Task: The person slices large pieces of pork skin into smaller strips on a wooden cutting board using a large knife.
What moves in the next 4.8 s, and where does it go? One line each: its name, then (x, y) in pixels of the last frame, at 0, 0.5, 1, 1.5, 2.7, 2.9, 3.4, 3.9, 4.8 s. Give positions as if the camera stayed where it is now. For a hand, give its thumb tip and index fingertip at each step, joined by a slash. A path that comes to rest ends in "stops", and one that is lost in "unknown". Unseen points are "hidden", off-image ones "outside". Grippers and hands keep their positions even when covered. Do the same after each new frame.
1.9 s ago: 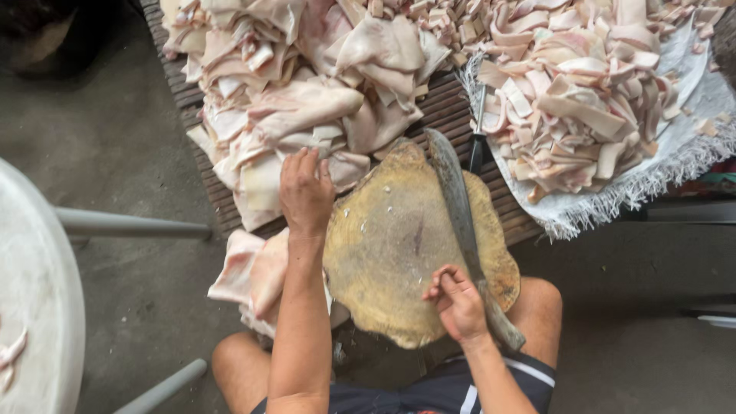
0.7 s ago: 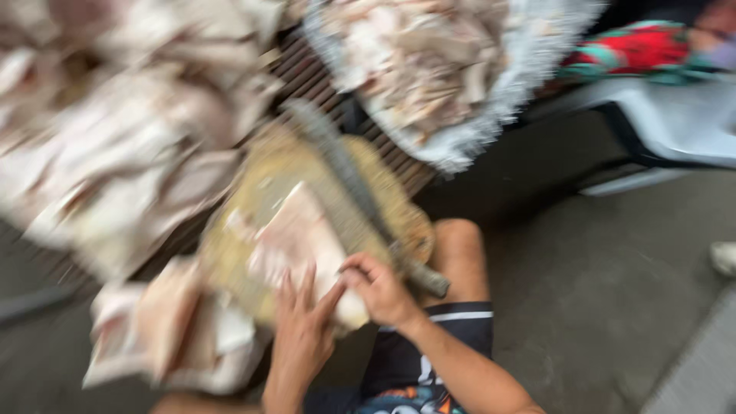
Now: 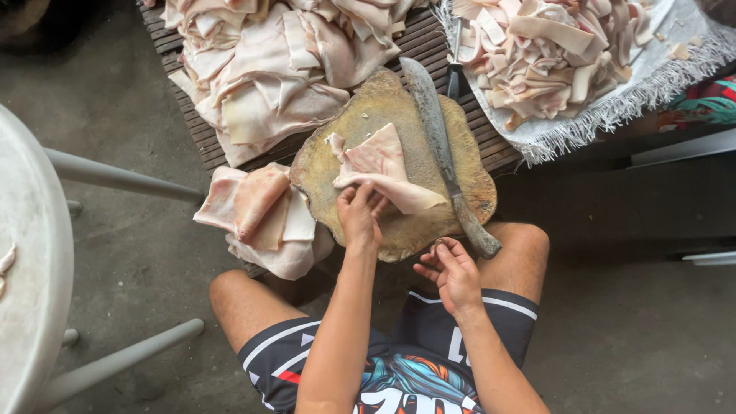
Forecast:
triangular pork skin sheet with red marks: (379, 170) (385, 168) (388, 177) (378, 204) (365, 203) (363, 204) (386, 220) (399, 202) (365, 195)
small razor blade: (439, 243) hidden hidden hidden (385, 252) (402, 271) hidden hidden (387, 217)
left hand: (371, 182)/(362, 183) (400, 168)/(374, 177) (381, 200)/(376, 195) (349, 253)/(345, 246) (336, 239)/(322, 236) (350, 210)/(325, 179) (404, 191)/(404, 178) (348, 162)/(351, 154) (370, 247)/(360, 242)
right hand: (442, 247)/(439, 243) (459, 246)/(455, 240) (461, 251)/(458, 245) (447, 258)/(443, 253) (391, 255)/(388, 251) (408, 262)/(403, 260) (441, 246)/(435, 244) (502, 254)/(495, 251) (391, 218)/(390, 213)

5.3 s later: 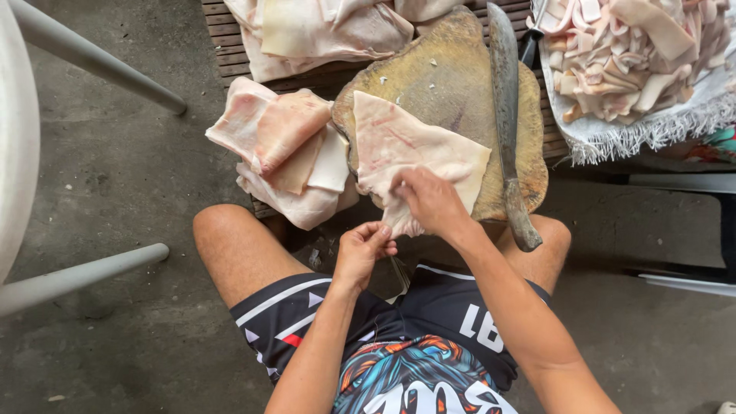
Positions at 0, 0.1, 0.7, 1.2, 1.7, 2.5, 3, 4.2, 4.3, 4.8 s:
small razor blade: hidden hidden hidden hidden hidden (410, 217) hidden hidden (393, 222) (390, 220)
right hand: (401, 192)/(400, 186) (400, 198)/(397, 193) (397, 209)/(395, 204) (397, 209)/(393, 206) (415, 197)/(417, 193) (418, 207)/(417, 200) (426, 203)/(427, 197) (409, 205)/(410, 200) (403, 211)/(401, 205) (400, 214)/(399, 208)

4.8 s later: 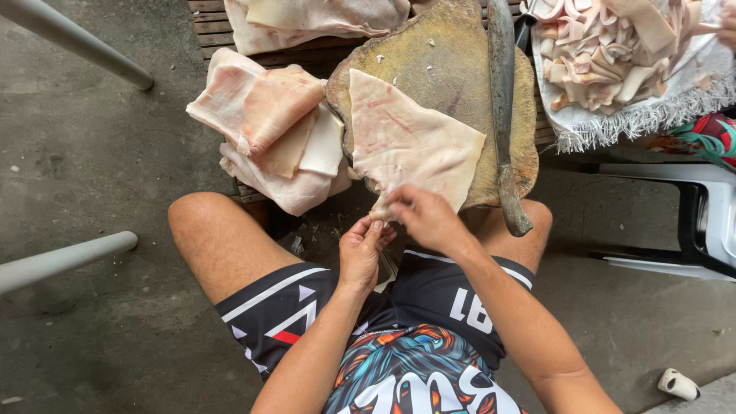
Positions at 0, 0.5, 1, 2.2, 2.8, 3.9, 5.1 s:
triangular pork skin sheet with red marks: (411, 140) (414, 141) (410, 140) (405, 144) (404, 147) (397, 158) (414, 158)
small razor blade: (385, 210) (382, 208) (379, 210) (414, 191) hidden hidden (516, 233)
left hand: (380, 220)/(386, 215) (382, 222)/(387, 215) (383, 223)/(388, 217) (376, 224)/(382, 217) (379, 227)/(384, 220) (375, 222)/(380, 216) (445, 202)/(446, 190)
right hand: (395, 203)/(394, 197) (385, 208)/(385, 202) (381, 215)/(381, 209) (413, 198)/(412, 193) (394, 202)/(390, 197) (403, 205)/(400, 203) (524, 230)/(515, 227)

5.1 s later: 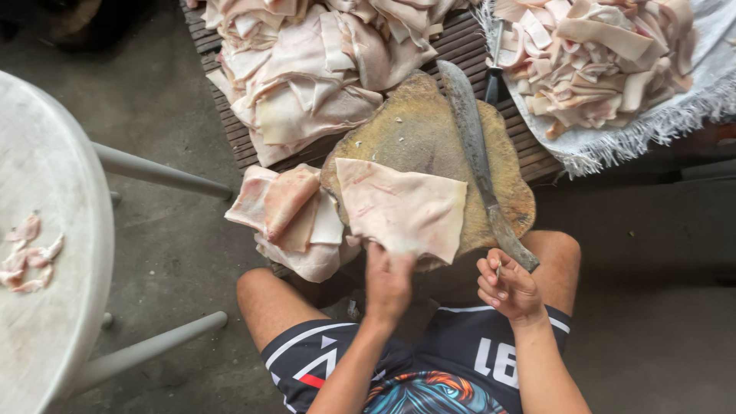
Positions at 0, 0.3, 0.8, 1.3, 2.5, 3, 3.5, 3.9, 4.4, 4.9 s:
triangular pork skin sheet with red marks: (403, 209) (409, 206) (412, 210) (411, 202) (293, 174) stops
wrinkled pale pink pork skin sheet: (294, 48) (294, 48) (294, 48) (294, 48) (294, 48) (294, 48) (294, 48) (294, 48) (294, 48) (320, 47)
small razor blade: (498, 273) (499, 271) (491, 272) (485, 273) (412, 286) (435, 279) (467, 249) (471, 238) (455, 245) (459, 252)
left hand: (408, 254)/(412, 242) (448, 253)/(439, 255) (409, 248)/(379, 235) (431, 222)/(413, 220) (401, 279)/(366, 229) (394, 289)/(379, 278) (376, 229)/(359, 244) (375, 266)/(362, 236) (311, 79)/(317, 87) (342, 63)/(333, 72)
right hand: (506, 269)/(497, 266) (508, 272)/(499, 268) (498, 270)/(489, 268) (492, 272)/(486, 269) (422, 280)/(414, 280) (443, 275)/(435, 274) (471, 248)/(463, 248) (475, 236)/(468, 237) (462, 244)/(456, 248) (460, 244)/(455, 249)

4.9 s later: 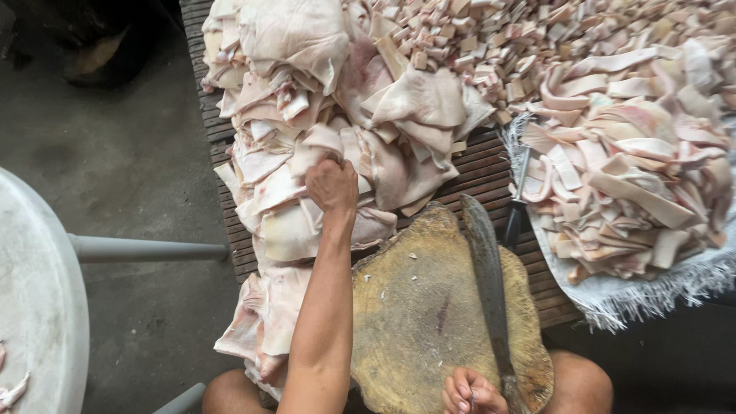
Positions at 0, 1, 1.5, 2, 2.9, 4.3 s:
wrinkled pale pink pork skin sheet: (322, 149) (411, 346) (371, 357) (365, 356) (420, 402) (383, 320)
small razor blade: (471, 397) outside outside outside outside (399, 360)
left hand: (346, 159)/(335, 168) (372, 302)/(367, 287) (325, 339)/(320, 327) (324, 341)/(320, 327) (383, 358)/(389, 339) (379, 376)/(371, 373)
right hand: (474, 387)/(468, 390) outside outside outside outside (403, 360)/(399, 353)

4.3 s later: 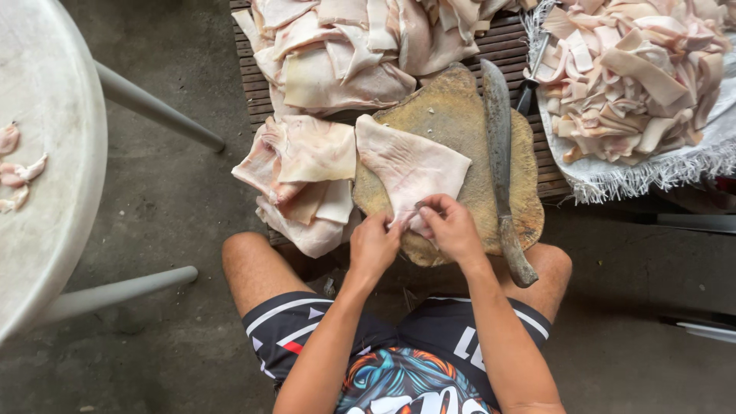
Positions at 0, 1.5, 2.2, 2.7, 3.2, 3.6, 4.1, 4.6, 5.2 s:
wrinkled pale pink pork skin sheet: (412, 168) (326, 155) (312, 166) stops
long rectangular pork skin piece with yellowish end: (308, 80) (308, 80) (308, 80) (308, 80) (308, 80) (308, 80) (321, 78) outside (387, 196)
small pork skin cube: hidden (409, 152) (410, 174) (410, 188) (422, 160) stops
left hand: (402, 218)/(393, 220) (327, 189)/(319, 179) (411, 161)/(411, 150) (402, 192)/(413, 181) (362, 122)/(352, 111) (327, 111)/(326, 115) (324, 81)/(321, 87) (413, 44)/(413, 54) (359, 258)/(356, 229)
right hand: (423, 209)/(419, 206) (474, 239)/(471, 232) (489, 234)/(487, 229) (495, 237)/(490, 232) (495, 241)/(491, 237) (492, 246)/(488, 243) (491, 242)/(487, 239) (496, 241)/(493, 237) (493, 249)/(488, 244)

